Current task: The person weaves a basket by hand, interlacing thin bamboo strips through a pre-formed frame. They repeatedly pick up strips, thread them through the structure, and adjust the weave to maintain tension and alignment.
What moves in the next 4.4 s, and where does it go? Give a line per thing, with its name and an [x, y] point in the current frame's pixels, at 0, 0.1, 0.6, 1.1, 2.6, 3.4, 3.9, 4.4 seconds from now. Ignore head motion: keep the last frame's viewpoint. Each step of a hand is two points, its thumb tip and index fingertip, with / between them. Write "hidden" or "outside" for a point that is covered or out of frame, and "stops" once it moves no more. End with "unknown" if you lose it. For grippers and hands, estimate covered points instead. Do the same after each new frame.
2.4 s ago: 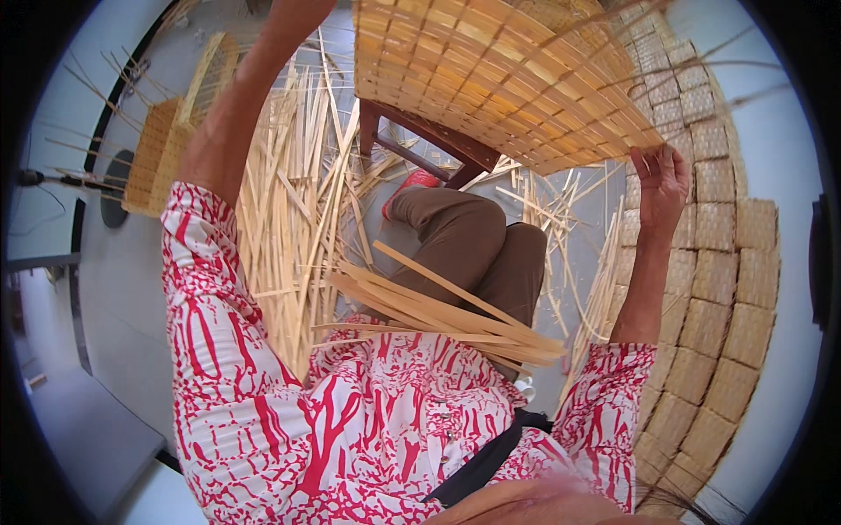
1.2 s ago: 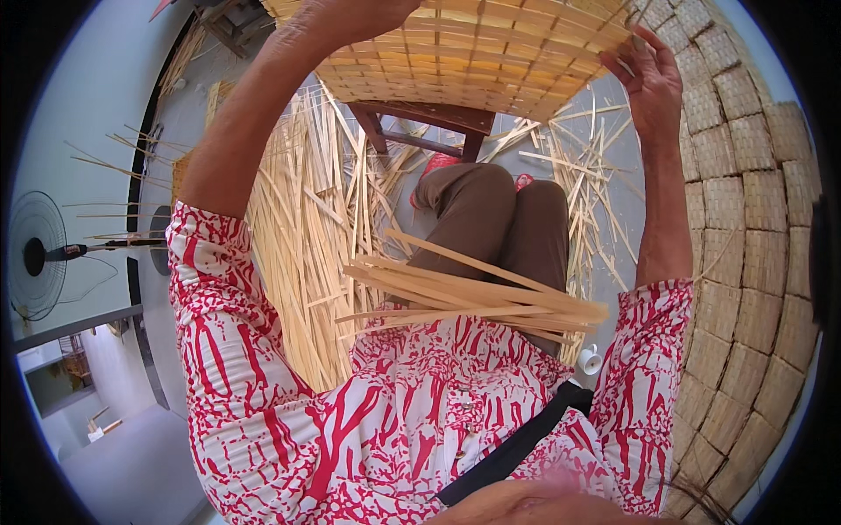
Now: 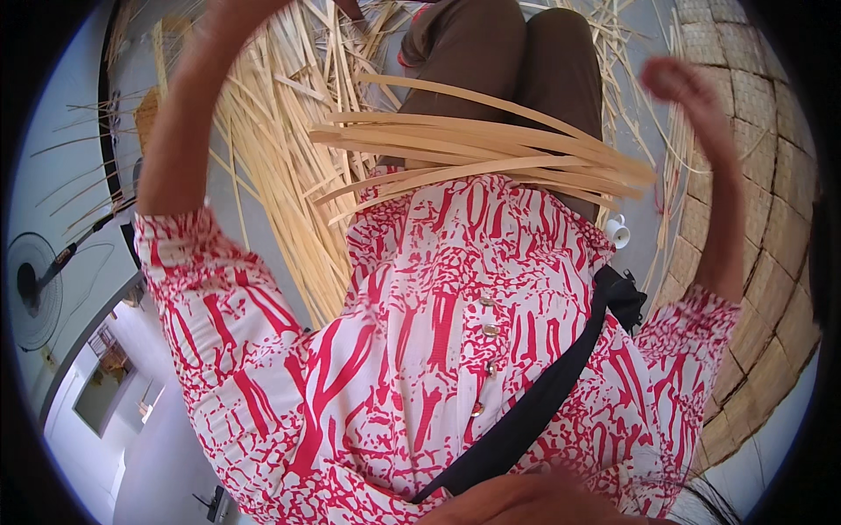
thin bamboo strip: [486, 100] [486, 100] [504, 87] [508, 76] [482, 8] outside outside outside
thin bamboo strip: hidden hidden [497, 108] [507, 87] [490, 27] outside outside outside
left hand: outside [401, 33]/[404, 18] [388, 76]/[385, 74] [389, 75]/[382, 70] [312, 4]/[323, 6] unknown
right hand: [671, 78]/[656, 69] [640, 126]/[628, 125] [629, 143]/[625, 145] [636, 143]/[630, 131] [646, 112]/[644, 109] [645, 98]/[637, 91] [618, 77]/[605, 70] [609, 63]/[587, 59]

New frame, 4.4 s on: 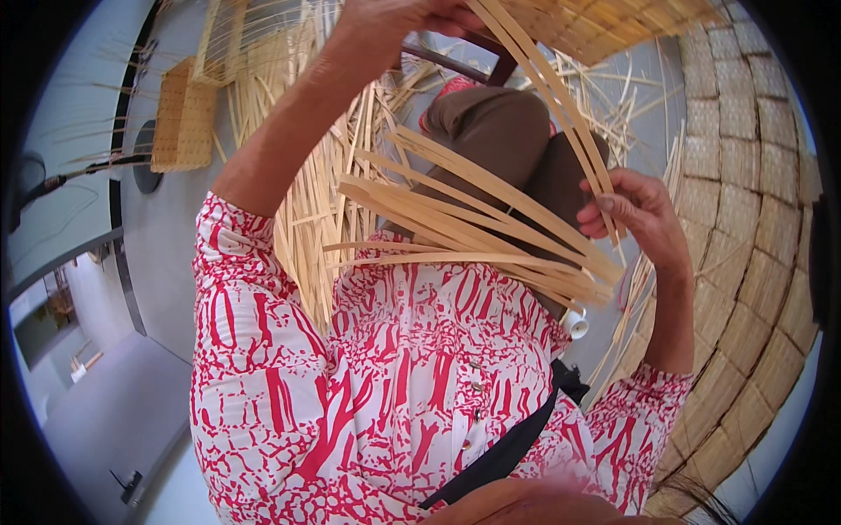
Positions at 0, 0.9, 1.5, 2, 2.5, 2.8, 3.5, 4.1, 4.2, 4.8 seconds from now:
thin bamboo strip: [552, 98] [501, 18] [517, 24] [527, 46] hidden hidden hidden hidden hidden hidden
thin bamboo strip: [562, 94] [515, 23] [528, 28] [536, 52] [713, 54] hidden hidden hidden hidden hidden
left hand: outside outside [502, 14]/[520, 14] [489, 13]/[510, 13] outside unknown
right hand: [602, 193]/[585, 186] [615, 166]/[604, 160] [611, 186]/[598, 173] [607, 183]/[593, 173] [689, 182]/[679, 170] [750, 154]/[746, 141] [714, 32]/[711, 22] [717, 41]/[714, 32] stops

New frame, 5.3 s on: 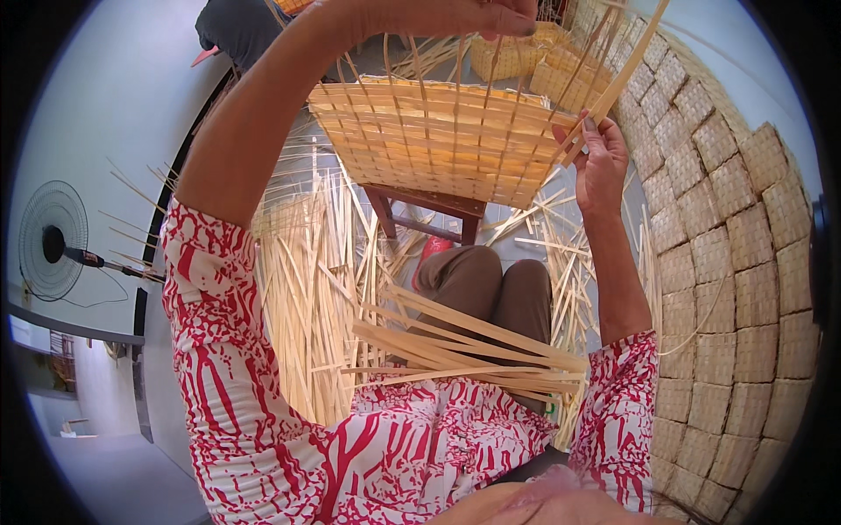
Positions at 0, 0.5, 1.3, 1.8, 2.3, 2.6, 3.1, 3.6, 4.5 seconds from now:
partly woven bamboo basket: [444, 138] [444, 138] [444, 138] [444, 138] [444, 138] [444, 138] [439, 122] [436, 128] [453, 119]
thin bamboo strip: [495, 80] [470, 137] [373, 59] [369, 66] [354, 63] [428, 67] [450, 82] [450, 84] hidden
thin bamboo strip: [624, 72] [618, 12] outside [392, 53] [368, 48] [426, 50] [451, 50] [460, 60] hidden
left hand: [512, 26]/[513, 30] [486, 105]/[519, 95] [486, 118]/[525, 110] [494, 142]/[514, 131] [498, 99]/[528, 85] outside [340, 47]/[340, 35] [372, 52]/[372, 55] [395, 67]/[392, 59]
right hand: [579, 115]/[573, 114] [599, 69]/[589, 65] [596, 83]/[583, 72] [552, 78]/[546, 77] [562, 76]/[541, 64] [612, 82]/[604, 57] [591, 69]/[580, 68] [586, 84]/[577, 82] [591, 104]/[587, 98]

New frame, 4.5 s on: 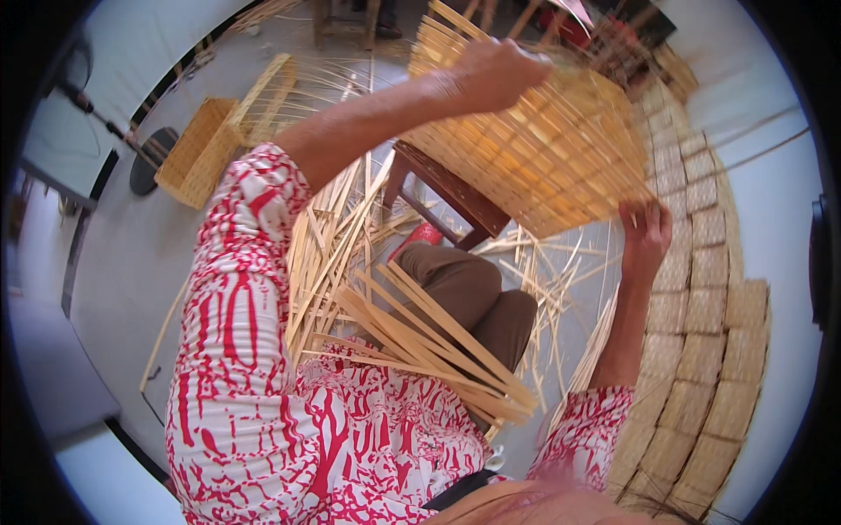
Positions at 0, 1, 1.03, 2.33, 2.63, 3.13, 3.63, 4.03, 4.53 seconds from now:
partly woven bamboo basket: [539, 147] [523, 153] [524, 156] [522, 159] [521, 158] [522, 153] stops
left hand: [535, 81]/[537, 72] [482, 68]/[488, 75] [484, 74]/[488, 80] [482, 38]/[482, 36] [476, 33]/[477, 34] [477, 30]/[473, 35] [475, 36]/[470, 42] [470, 30]/[466, 39] [467, 32]/[456, 19]
right hand: [654, 208]/[653, 201] [661, 224]/[658, 218] [659, 225]/[656, 219] [679, 243]/[679, 228] [677, 244]/[677, 229] [674, 244]/[674, 231] stops

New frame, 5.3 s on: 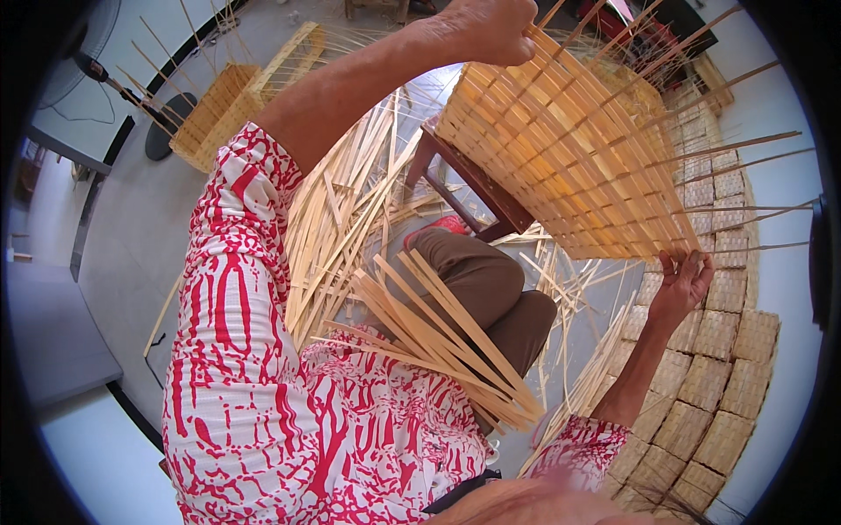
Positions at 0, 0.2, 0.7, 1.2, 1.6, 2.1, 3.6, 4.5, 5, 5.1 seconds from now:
partly woven bamboo basket: [565, 151] [565, 150] [565, 149] [565, 149] [577, 157] [574, 164] [549, 128] [535, 139] [524, 151] [517, 170]
left hand: [519, 33]/[511, 31] [519, 33]/[510, 29] [533, 13]/[533, 12] [527, 19]/[528, 11] [586, 72]/[595, 63] [570, 64]/[569, 69] [461, 30]/[450, 10] [498, 49]/[473, 50] [457, 66]/[446, 70] [434, 57]/[428, 58]
right hand: [694, 255]/[697, 250] [695, 254]/[697, 249] [694, 254]/[697, 249] [695, 257]/[700, 247] [699, 253]/[695, 242] [694, 242]/[689, 234] [664, 213]/[684, 188] [634, 155]/[641, 135] [624, 166]/[636, 142] [622, 157]/[634, 135]

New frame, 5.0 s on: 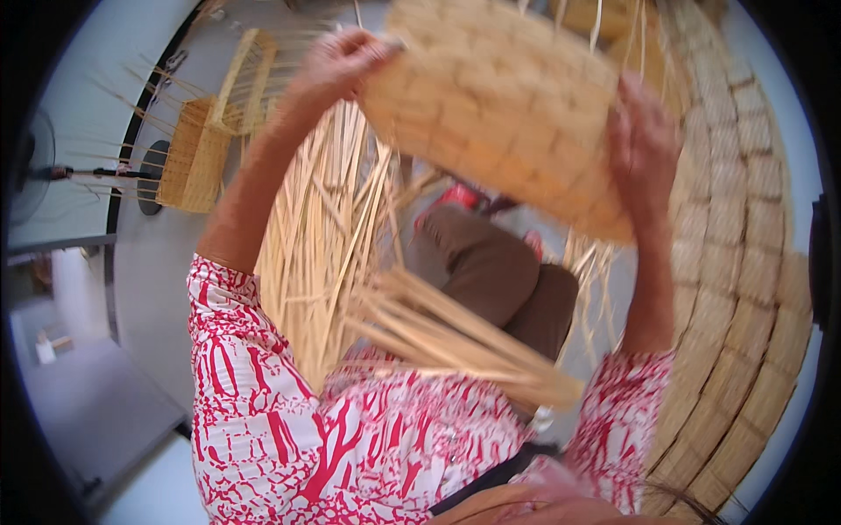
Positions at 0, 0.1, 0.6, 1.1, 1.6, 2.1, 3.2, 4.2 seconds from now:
partly woven bamboo basket: [506, 112] [503, 135] [527, 101] stops
bundle of bamboo strips: [460, 341] [460, 341] [460, 341] [454, 315] [447, 309] [460, 322] [460, 341] [462, 378]
left hand: [394, 44]/[389, 51] [367, 44]/[367, 44] [371, 117]/[370, 101] [455, 346]/[483, 307] [459, 340]/[478, 313] [449, 332]/[479, 307] [521, 199]/[520, 197] [504, 175]/[502, 169]
right hand: [622, 110]/[630, 78] [616, 100]/[626, 70] [596, 244]/[598, 214] [489, 331]/[493, 308] [488, 331]/[494, 303] [483, 324]/[492, 310] [477, 348]/[483, 337] [471, 358]/[480, 339]

